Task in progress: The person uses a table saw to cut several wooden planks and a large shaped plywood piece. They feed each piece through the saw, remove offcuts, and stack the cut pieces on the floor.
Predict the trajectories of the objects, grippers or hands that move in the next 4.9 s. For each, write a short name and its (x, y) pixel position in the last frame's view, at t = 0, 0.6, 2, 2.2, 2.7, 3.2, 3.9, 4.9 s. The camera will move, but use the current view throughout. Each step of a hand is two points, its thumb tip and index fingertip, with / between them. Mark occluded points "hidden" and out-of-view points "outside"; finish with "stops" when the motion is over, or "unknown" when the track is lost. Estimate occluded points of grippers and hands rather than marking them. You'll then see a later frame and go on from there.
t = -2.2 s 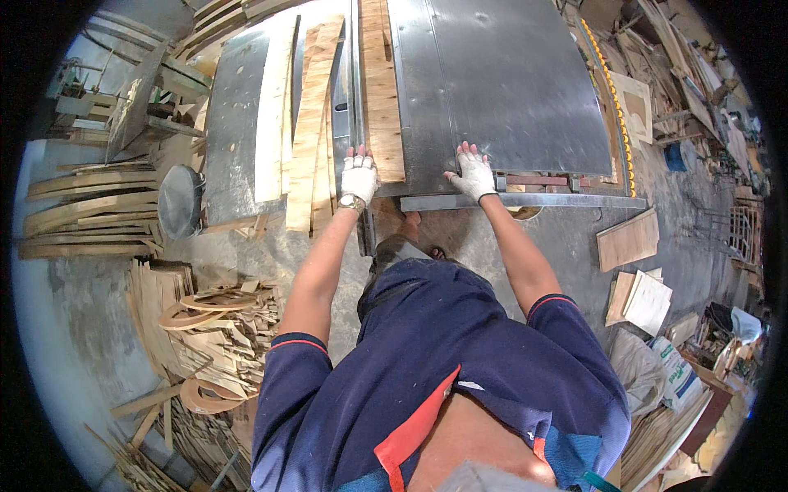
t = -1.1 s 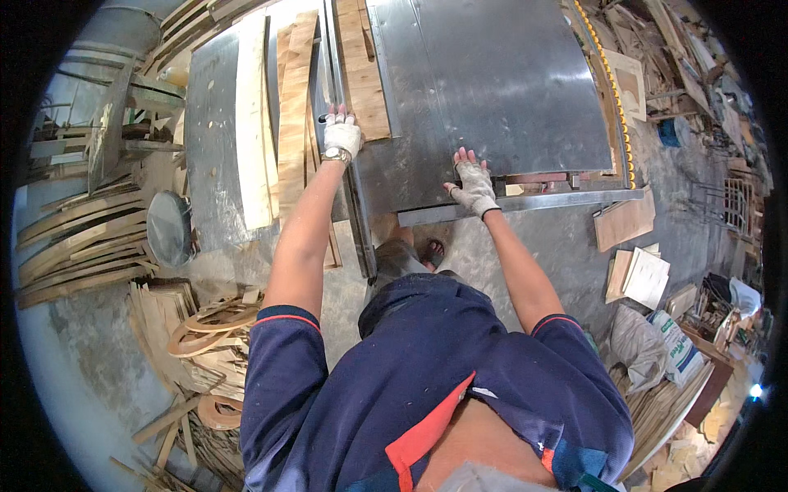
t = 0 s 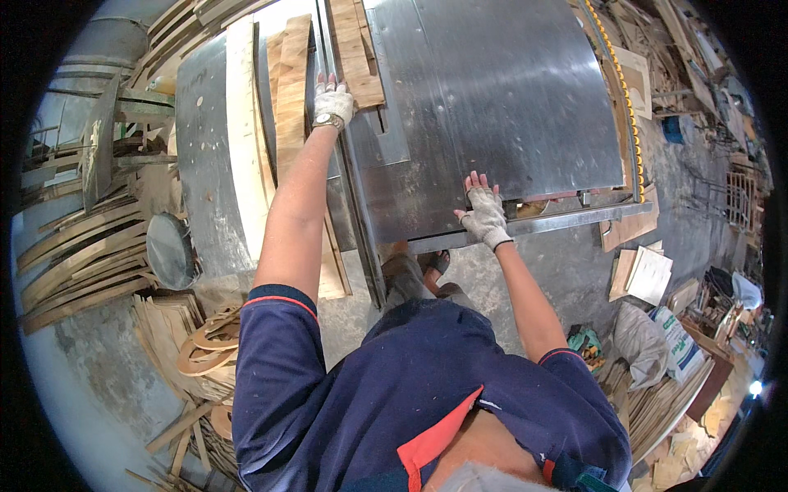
brown wooden plank: (352, 47) (352, 28) (349, 3) (348, 0) outside (282, 71) (302, 159) (306, 160)
thin brown wood strip: hidden (366, 27) (381, 23) (390, 20) outside (525, 111) (442, 172) (312, 371)
left hand: (352, 110)/(344, 93) (353, 94)/(344, 78) (341, 37)/(337, 24) (335, 33)/(336, 13) (337, 7)/(331, 3) (242, 166)/(247, 156) (358, 300)/(318, 296) (312, 391)/(309, 393)
right hand: (457, 212)/(469, 177) (457, 50)/(463, 40) (378, 5)/(377, 5) (383, 5)/(389, 5) (407, 7)/(418, 10) (528, 155)/(522, 163) (500, 264)/(503, 257) (324, 343)/(321, 333)

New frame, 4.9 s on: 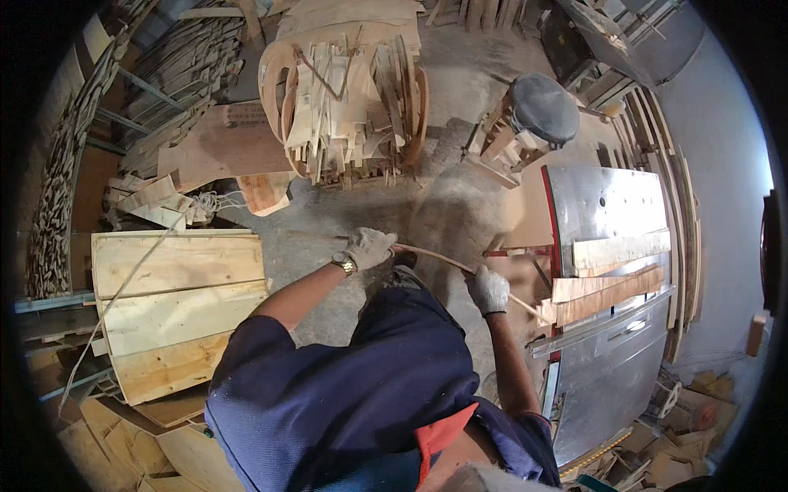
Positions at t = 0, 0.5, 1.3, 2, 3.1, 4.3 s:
pale wooden plank: (619, 250) (619, 250) (619, 250) (608, 241) (529, 370) (557, 338)
thin brown wood strip: (425, 252) (406, 112) hidden hidden hidden hidden
left hand: (393, 245)/(385, 238) (428, 219)/(432, 218) (408, 139)/(408, 136) (566, 235)/(558, 227) (434, 398)/(434, 388) (460, 366)/(481, 360)
right hand: (466, 277)/(479, 278) (413, 159)/(414, 153) (477, 356)/(473, 360) (513, 377)/(508, 377) (468, 397)/(462, 399) (486, 355)/(482, 358)

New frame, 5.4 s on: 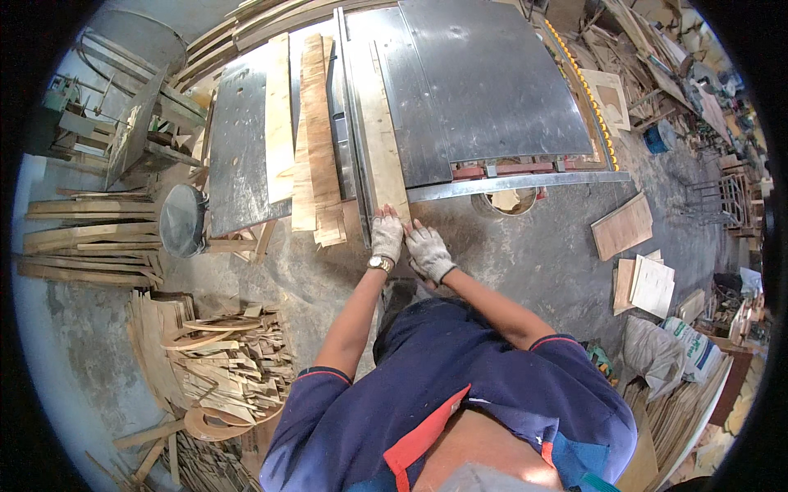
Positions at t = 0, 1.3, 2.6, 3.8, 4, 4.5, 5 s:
pale wooden plank: (378, 129) (373, 96) (366, 70) (365, 60) (364, 56) (362, 46) (360, 38)
left hand: (395, 225)/(389, 207) (374, 186)/(369, 170) (368, 140)/(360, 124) (362, 109)/(357, 99) (362, 106)/(356, 96) (361, 94)/(355, 84) (361, 91)/(357, 85)
right hand: (412, 254)/(407, 231) (412, 181)/(416, 162) (457, 176)/(466, 151) unknown

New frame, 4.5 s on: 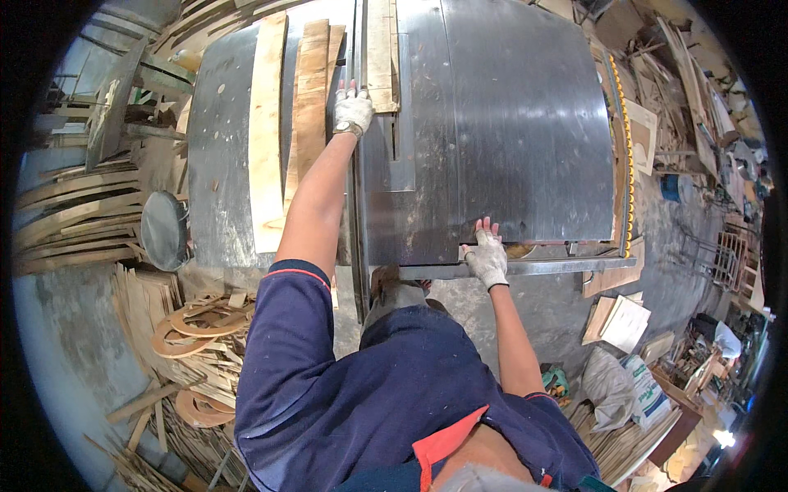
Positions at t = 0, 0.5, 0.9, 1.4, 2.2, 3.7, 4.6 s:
pale wooden plank: (382, 49) (382, 40) (386, 38) (385, 32) outside (308, 170) (308, 170)
thin pale wood strip: hidden (396, 42) (398, 37) (403, 41) (473, 107) (448, 135) (191, 377)
left hand: (370, 109)/(365, 93) (371, 107)/(367, 95) (370, 108)/(369, 97) (371, 92)/(369, 80) (371, 35)/(366, 24) (404, 319)/(398, 300) (243, 365)/(245, 368)
right hand: (465, 247)/(481, 219) (501, 173)/(509, 165) (425, 43)/(417, 30) (410, 35)/(400, 28) (471, 148)/(476, 129) (457, 284)/(456, 275) (306, 333)/(311, 321)

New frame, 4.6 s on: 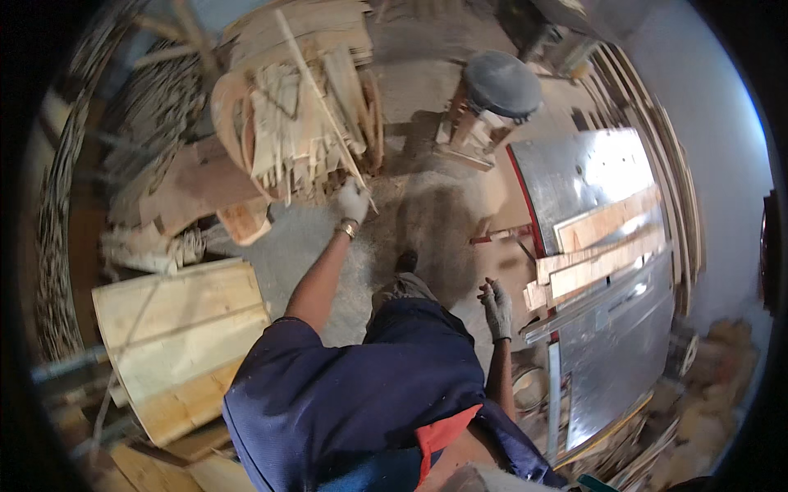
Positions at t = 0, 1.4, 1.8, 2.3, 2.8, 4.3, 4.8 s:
light tan wooden plank: (607, 219) (603, 215) (604, 211) (585, 208) (496, 253) (530, 338) (560, 318)
left hand: (367, 187)/(357, 188) (565, 240)/(571, 214) (559, 239)/(570, 222) (512, 226)/(528, 199) (424, 288)/(408, 294) (426, 378)/(442, 369) (465, 353)/(478, 345)
right hand: (486, 285)/(484, 280) (365, 418)/(360, 416) (376, 424)/(371, 421) (372, 433)/(369, 430) (456, 410)/(457, 407) (452, 363)/(455, 361) (488, 341)/(484, 343)

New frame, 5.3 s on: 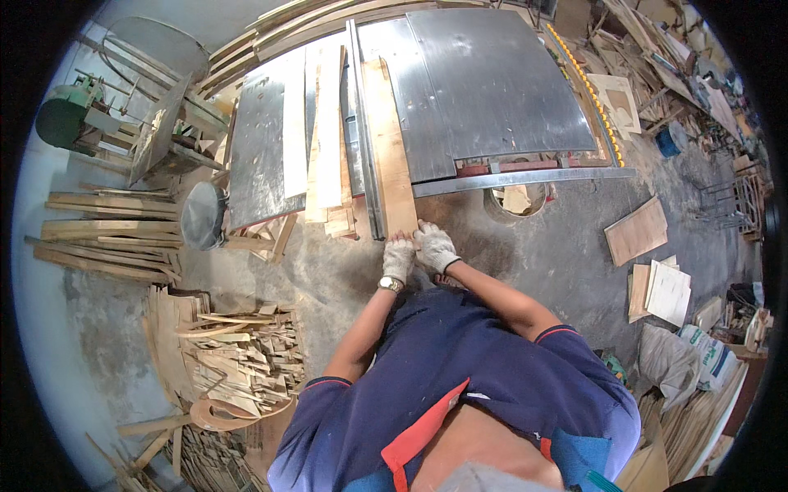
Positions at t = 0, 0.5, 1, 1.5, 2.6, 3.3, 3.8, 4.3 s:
light tan wooden plank: (389, 145) (385, 124) (383, 115) (381, 102) (378, 83) (375, 75) (373, 68) (374, 58)
left hand: (408, 249)/(404, 234) (405, 219)/(402, 210) (388, 207)/(382, 191) (381, 183)/(376, 170) (375, 133)/(369, 124) (370, 115)/(367, 108) (368, 104)/(365, 98) (370, 96)/(367, 92)
right hand: (414, 253)/(417, 231) (414, 224)/(409, 211) (408, 198)/(409, 189) (442, 161)/(455, 147) (463, 168)/(477, 145) (464, 170)/(477, 147) (466, 173)/(479, 149) (469, 101)/(476, 103)

